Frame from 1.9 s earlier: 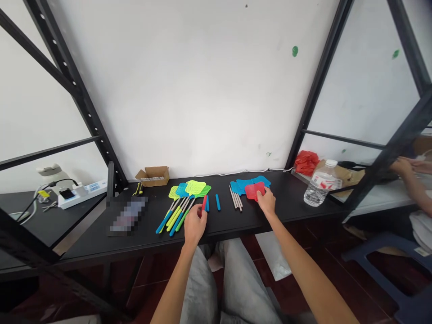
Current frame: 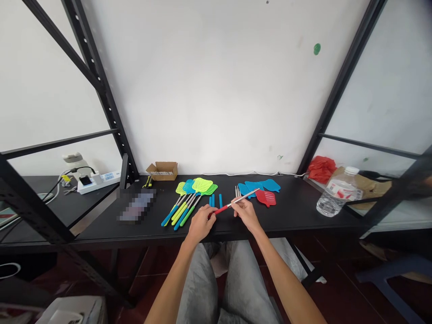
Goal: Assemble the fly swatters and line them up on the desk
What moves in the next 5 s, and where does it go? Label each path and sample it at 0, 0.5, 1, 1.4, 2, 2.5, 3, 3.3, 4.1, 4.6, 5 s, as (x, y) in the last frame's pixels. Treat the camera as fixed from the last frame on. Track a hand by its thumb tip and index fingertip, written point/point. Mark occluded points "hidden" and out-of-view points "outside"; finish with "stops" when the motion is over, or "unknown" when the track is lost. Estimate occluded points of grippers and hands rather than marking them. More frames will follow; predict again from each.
red swatter head: (266, 197) (266, 197) (266, 197) (261, 193) (273, 180) (261, 187) (260, 188) (261, 188) (255, 185) (194, 176) (185, 185)
red handle grip: (219, 211) (221, 209) (218, 209) (216, 204) (217, 206) (222, 211) (223, 212) (224, 212) (223, 213) (172, 204) (172, 210)
metal rod: (243, 197) (235, 192) (229, 194) (224, 187) (228, 190) (237, 201) (240, 203) (240, 203) (234, 203) (183, 190) (180, 198)
left hand: (214, 214)/(220, 211) (216, 216)/(219, 213) (215, 217)/(217, 215) (212, 211)/(215, 210) (213, 212)/(216, 211) (216, 216)/(219, 215) (216, 215)/(220, 217) (217, 216)/(221, 217) (221, 218)/(222, 219) (170, 209)/(168, 210) (184, 213)/(178, 203)
right hand: (233, 203)/(232, 204) (236, 189)/(227, 196) (226, 192)/(218, 202) (254, 193)/(261, 190) (274, 189)/(272, 191) (252, 193)/(251, 195) (253, 194)/(251, 195) (252, 194)/(249, 194) (242, 196)/(239, 195) (238, 198)/(231, 201) (242, 196)/(233, 201)

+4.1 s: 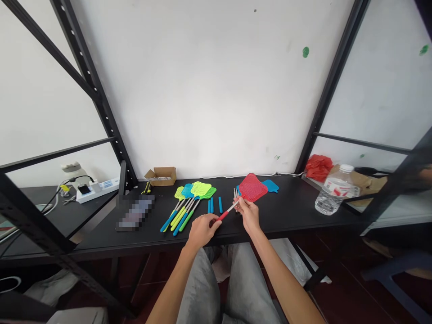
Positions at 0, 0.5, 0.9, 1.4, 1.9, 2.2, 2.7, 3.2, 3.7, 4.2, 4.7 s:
red swatter head: (252, 187) (193, 181) (184, 190) (180, 192) stops
red handle grip: (222, 216) (171, 209) (172, 216) (176, 219) (180, 222) stops
metal rod: (233, 206) (181, 195) (179, 203) stops
blue handle grip: (209, 206) (209, 206) (209, 206) (209, 206) (211, 205) (209, 208) (222, 209) (224, 210) (224, 211) (222, 207) (219, 205)
metal rod: (238, 193) (238, 193) (238, 193) (241, 201) (248, 197) (247, 196) (249, 198) (249, 199) (242, 200) (234, 193) (229, 189)
left hand: (220, 221)/(221, 222) (169, 214)/(167, 215) (183, 218)/(177, 208) (196, 220)/(192, 208) (210, 212)/(210, 206) (207, 213)/(204, 204) (217, 215)/(221, 210) (217, 216)/(222, 212) (217, 216)/(223, 213) (217, 213)/(221, 215) (215, 210)/(219, 212)
right hand: (240, 199)/(237, 198) (236, 200)/(230, 204) (239, 199)/(232, 204) (242, 204)/(243, 207) (246, 200)/(243, 204) (244, 197)/(243, 199) (250, 196)/(246, 201) (249, 196)/(244, 202) (245, 197)/(238, 198) (238, 201)/(235, 202) (251, 194)/(255, 193)

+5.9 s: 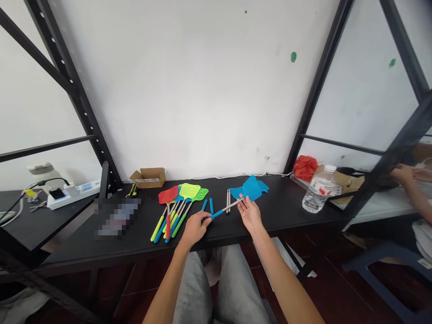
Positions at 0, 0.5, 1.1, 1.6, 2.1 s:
right hand: (246, 196)/(246, 197) (246, 197)/(247, 197) (245, 196)/(247, 197) (243, 197)/(244, 198) (242, 199)/(245, 208)

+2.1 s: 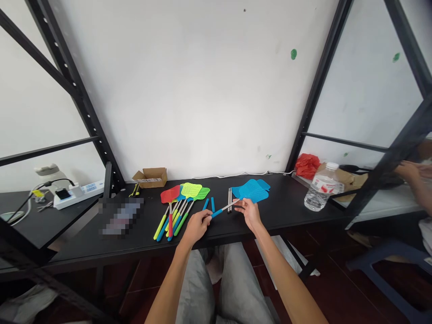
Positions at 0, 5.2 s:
blue handle grip: (216, 213) (203, 228)
metal rod: (231, 204) (222, 211)
blue swatter head: (253, 191) (242, 198)

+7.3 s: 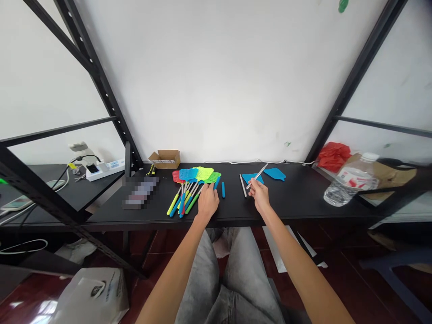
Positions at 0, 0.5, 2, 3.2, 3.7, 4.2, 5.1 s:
blue handle grip: (217, 184) (223, 191) stops
metal rod: (257, 176) (254, 183) (242, 185) (236, 178) (235, 179) (238, 182) (238, 182)
blue swatter head: (252, 179) (252, 179) (252, 179) (253, 177) (258, 175) (261, 171) (260, 169)
left hand: (215, 191)/(216, 186) (221, 192)/(223, 196) stops
right hand: (253, 179)/(249, 184) (249, 182)/(245, 184) (245, 183)/(240, 185) (249, 181)/(252, 169) (257, 171)/(260, 175) (257, 174)/(259, 179) (254, 177)/(257, 179)

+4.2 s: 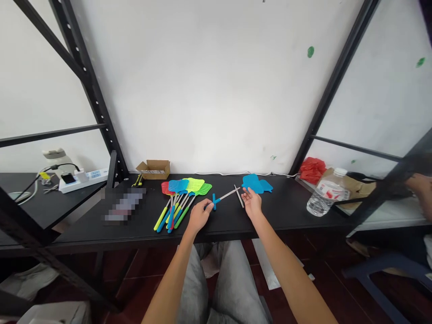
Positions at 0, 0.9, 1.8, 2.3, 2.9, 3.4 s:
blue handle grip: (215, 202) (215, 202) (214, 203) (211, 201) (195, 208) (181, 215)
metal rod: (230, 193) (230, 193) (227, 195) (224, 192) (188, 198) (189, 198)
blue swatter head: (251, 183) (250, 181) (246, 182) (242, 180) (198, 184) (199, 183)
left hand: (213, 204)/(214, 209) (213, 204)/(213, 209) (212, 203)/(213, 211) (209, 205)/(214, 198) (195, 212)/(191, 211) (218, 205)/(215, 205)
right hand: (248, 186)/(250, 191) (245, 188)/(248, 191) (241, 190)/(241, 195) (237, 192)/(235, 194) (237, 198)/(238, 197) (238, 195)/(237, 202)

